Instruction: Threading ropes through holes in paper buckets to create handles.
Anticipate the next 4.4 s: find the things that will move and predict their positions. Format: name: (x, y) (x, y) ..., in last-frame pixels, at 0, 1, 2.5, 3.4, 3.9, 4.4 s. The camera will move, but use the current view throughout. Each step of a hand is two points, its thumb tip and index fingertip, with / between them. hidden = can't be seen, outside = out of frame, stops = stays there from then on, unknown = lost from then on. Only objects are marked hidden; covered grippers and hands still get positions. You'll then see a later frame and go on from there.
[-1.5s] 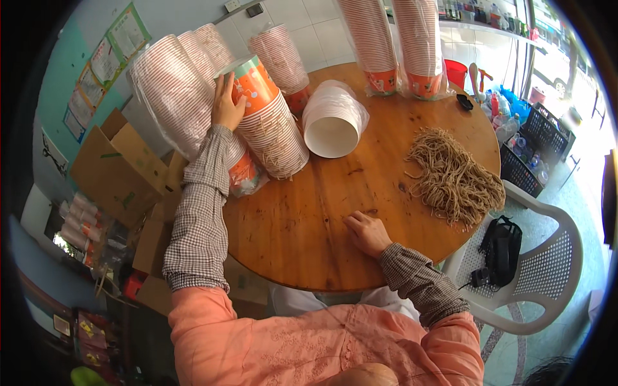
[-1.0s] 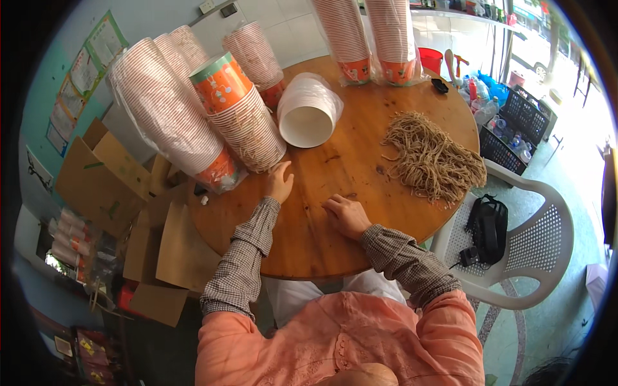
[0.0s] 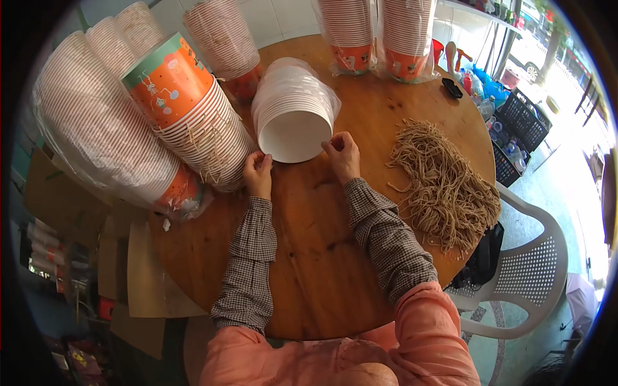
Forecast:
orange printed paper bucket: (295, 135) (292, 173) (251, 196) stops
thin brown rope: hidden hidden (360, 223) (363, 197) (377, 202) (379, 203)
left hand: (268, 154)/(264, 152) (269, 192)/(264, 189) (339, 215)/(338, 213) (318, 206)/(318, 223) (324, 212)/(319, 213) (322, 214)/(316, 216)
right hand: (325, 142)/(334, 141) (401, 175)/(402, 172) (374, 180)/(371, 184) (334, 213)/(335, 209) stops

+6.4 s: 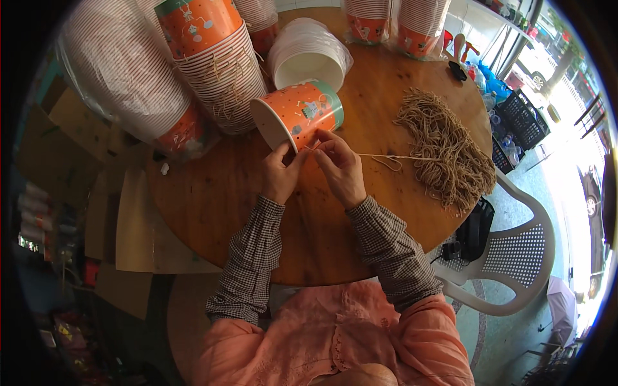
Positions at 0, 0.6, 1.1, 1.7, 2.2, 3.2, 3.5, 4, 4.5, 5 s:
orange printed paper bucket: (297, 115) (297, 118) (292, 120) (277, 126) (268, 124) (265, 118) (267, 117) (276, 120) (275, 124) (278, 125)
thin brown rope: (377, 156) (375, 158) (378, 158) (372, 153) (377, 155) (352, 170) (371, 148) (384, 161) (358, 157) (358, 160)
left hand: (306, 148)/(301, 140) (317, 154)/(309, 145) (317, 159)/(314, 150) (310, 151)/(308, 148) (320, 153)/(318, 153) (310, 137)/(314, 135) (315, 141)/(318, 135) (324, 150)/(324, 145) (316, 145)/(321, 146) (325, 152)/(327, 151)
right hand: (318, 152)/(319, 151) (319, 151)/(322, 150) (321, 150)/(323, 148) (319, 151)/(321, 141) (327, 155)/(325, 149) (341, 154)/(341, 150) (337, 151)/(336, 146) (335, 154)/(335, 147) (337, 152)/(336, 142) (335, 153)/(336, 148)

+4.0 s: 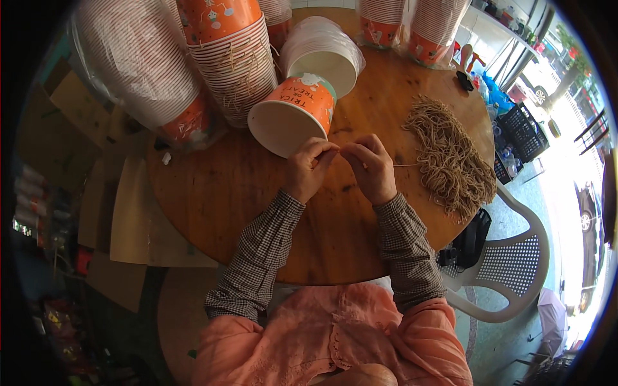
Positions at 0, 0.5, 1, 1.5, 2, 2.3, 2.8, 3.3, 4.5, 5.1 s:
thin brown rope: (394, 165) (370, 159) (369, 162) (365, 155) (371, 165) (372, 168) (364, 167) (364, 166) (338, 182) (339, 182)
left hand: (335, 149)/(336, 145) (329, 144)/(332, 146) (337, 151)/(338, 151) (332, 148)/(331, 150) (337, 153)/(344, 152) (340, 154)/(345, 155) (331, 148)/(336, 150) stops
right hand: (347, 154)/(347, 148) (349, 152)/(349, 143) (347, 154)/(348, 148) (356, 147)/(361, 144) (345, 154)/(348, 150) (348, 148)/(346, 150) (344, 154)/(347, 148) (345, 154)/(348, 150) (344, 156)/(346, 151) (342, 158)/(343, 152)

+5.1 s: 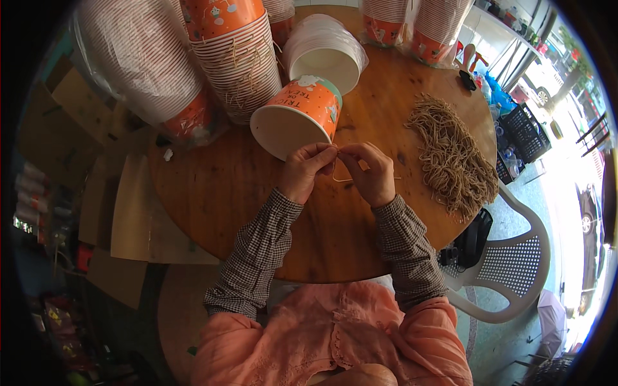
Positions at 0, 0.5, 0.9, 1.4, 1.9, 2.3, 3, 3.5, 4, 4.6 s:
orange printed paper bucket: (296, 118) (294, 116) (298, 120) (299, 125) (291, 127) (362, 138) (395, 180) (303, 181) (313, 228) (313, 228)
thin brown rope: (341, 179) (347, 177) (350, 176) (350, 173) (344, 190) (360, 222) (356, 245) (355, 202) (344, 225) (296, 198)
left hand: (333, 147)/(339, 149) (337, 148)/(339, 147) (343, 158)/(341, 158) (342, 159)/(345, 166) (338, 162)/(343, 166) (356, 178)/(361, 182) (336, 181)/(340, 181) (252, 130)/(251, 115) (285, 145)/(280, 135) (351, 232)/(342, 228)
right hand: (344, 155)/(346, 149) (359, 147)/(363, 144) (364, 141)/(369, 145) (356, 149)/(357, 153) (343, 199)/(345, 192) (373, 255)/(373, 250) (358, 271)/(358, 268) (445, 234)/(445, 228) (396, 226)/(375, 200) (359, 246)/(353, 220)

